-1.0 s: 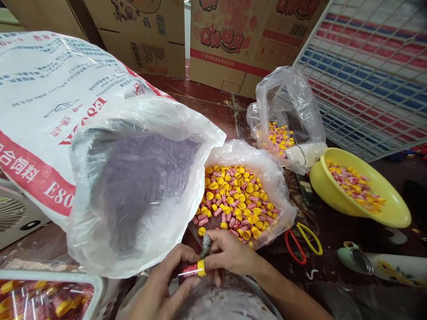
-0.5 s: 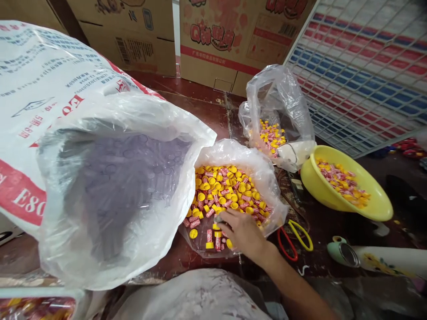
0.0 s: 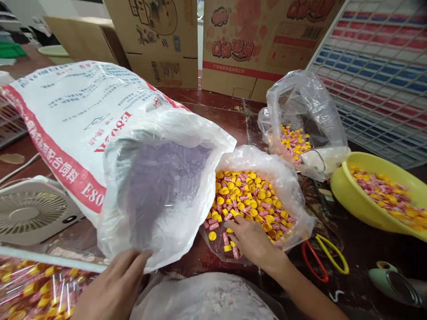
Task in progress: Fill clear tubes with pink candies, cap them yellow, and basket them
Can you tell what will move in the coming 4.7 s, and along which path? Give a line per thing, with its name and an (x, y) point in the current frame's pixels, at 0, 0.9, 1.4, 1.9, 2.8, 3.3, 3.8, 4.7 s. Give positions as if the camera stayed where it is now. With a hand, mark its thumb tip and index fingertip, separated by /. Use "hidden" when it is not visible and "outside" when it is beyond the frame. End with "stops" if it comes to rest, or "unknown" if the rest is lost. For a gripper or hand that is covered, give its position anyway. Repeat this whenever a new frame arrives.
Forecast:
left hand: (134, 261)/(153, 252) (207, 271)/(213, 262) unknown
right hand: (232, 232)/(229, 231) (208, 263)/(220, 258) (241, 233)/(245, 236) (231, 242)/(234, 242) (209, 256)/(212, 245) (225, 234)/(231, 237) (229, 244)/(222, 242) (216, 240)/(217, 237)

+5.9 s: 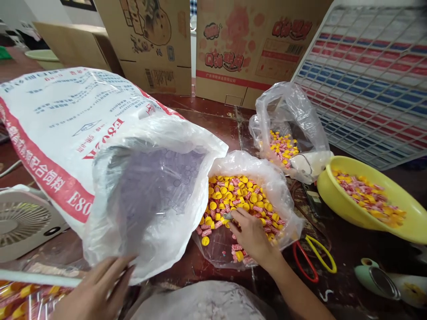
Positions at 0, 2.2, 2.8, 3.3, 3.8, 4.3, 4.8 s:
clear plastic tube: hidden hidden hidden (202, 261) (197, 268) (148, 246) (156, 254)
yellow cap with pink candy: hidden hidden hidden (223, 252) (205, 264) (155, 242) (185, 226)
right hand: (229, 222)/(229, 226) (308, 144)/(308, 143) (246, 213)/(251, 216) (227, 241)/(231, 246) (203, 261)/(216, 262) (224, 233)/(221, 235) (217, 239)/(228, 242)

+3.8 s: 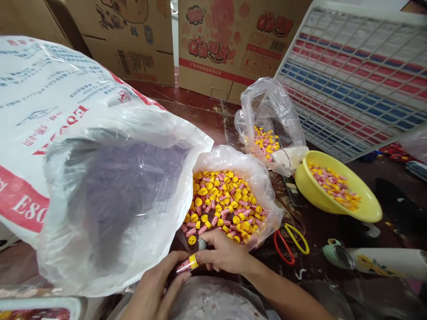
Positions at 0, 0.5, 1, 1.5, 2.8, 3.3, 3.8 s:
clear plastic tube: (181, 268) (126, 250) (134, 259) (145, 271) hidden hidden hidden
yellow cap with pink candy: (189, 263) (134, 246) (168, 225) (155, 266) hidden hidden hidden
yellow cap with pink candy: hidden hidden (203, 234) (193, 242) hidden hidden hidden
left hand: (191, 271)/(194, 267) (124, 243)/(138, 229) (156, 219)/(173, 214) (175, 259)/(178, 250) unknown
right hand: (187, 260)/(202, 259) (210, 229)/(207, 230) (202, 236)/(213, 237) (193, 247)/(200, 233) (259, 213)/(253, 220) (251, 265)/(250, 252) (229, 241)/(225, 241)

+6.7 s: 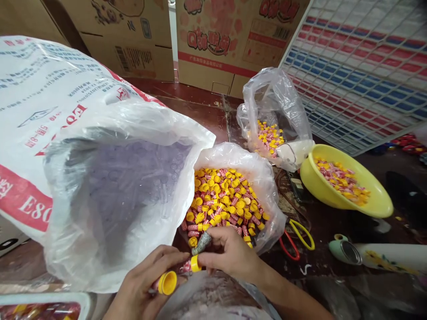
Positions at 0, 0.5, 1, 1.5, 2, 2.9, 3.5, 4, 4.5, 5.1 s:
clear plastic tube: (154, 288) (164, 286) hidden hidden hidden hidden hidden hidden hidden hidden
clear plastic tube: hidden hidden hidden hidden (164, 230) (110, 271) (128, 261) (145, 252) (156, 284) hidden
yellow cap with pink candy: hidden hidden hidden hidden (219, 245) (118, 265) (151, 203) (152, 246) (164, 279) (159, 287)
clear plastic tube: hidden hidden hidden hidden hidden hidden hidden (173, 243) (179, 267) (176, 277)
yellow cap with pink candy: hidden hidden hidden hidden hidden hidden hidden (215, 240) (199, 255) (187, 272)
right hand: (193, 262)/(202, 257) (180, 269)/(199, 263) (238, 242)/(241, 244) (242, 238)/(232, 237) (218, 244)/(219, 235) (252, 237)/(247, 240) (238, 236)/(246, 241) (218, 239)/(216, 237) (200, 247)/(200, 246) (185, 277)/(201, 267)

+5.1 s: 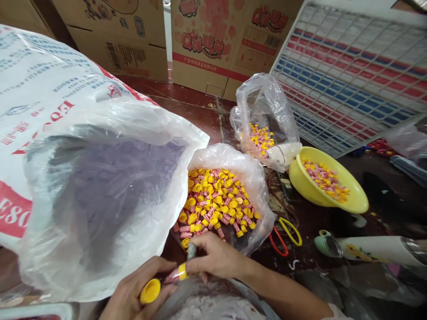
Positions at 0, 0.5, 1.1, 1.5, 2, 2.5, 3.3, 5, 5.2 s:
clear plastic tube: hidden hidden hidden (131, 229) (159, 288) (139, 272) (119, 228) hidden hidden
yellow cap with pink candy: hidden hidden hidden (202, 252) (173, 281) (151, 266) (127, 223) hidden hidden
right hand: (177, 278)/(194, 267) (224, 235)/(224, 235) (234, 243)/(226, 242) (204, 252)/(207, 250) (173, 284)/(186, 270) (208, 228)/(213, 230) (211, 234)/(218, 233) (215, 224)/(214, 225) (213, 229)/(216, 231)

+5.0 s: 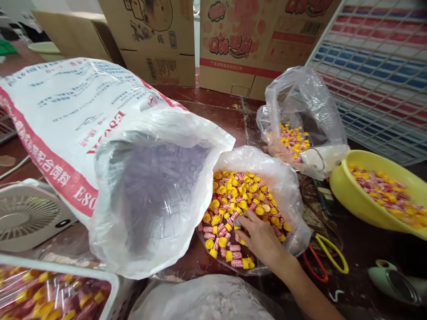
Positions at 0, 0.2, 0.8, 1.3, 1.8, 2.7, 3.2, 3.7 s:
clear plastic tube: hidden hidden (176, 240) (184, 249) (193, 241) (193, 253) (193, 265) (192, 276)
yellow cap with pink candy: hidden hidden (218, 246) (187, 212) (194, 215) (209, 250) (207, 262) (205, 272)
right hand: (238, 229)/(237, 230) (236, 234)/(240, 236) (221, 241)/(219, 239) (195, 209)/(199, 216) (204, 212)/(202, 213) (211, 244)/(218, 241) (240, 229)/(248, 235) (245, 241)/(245, 238)

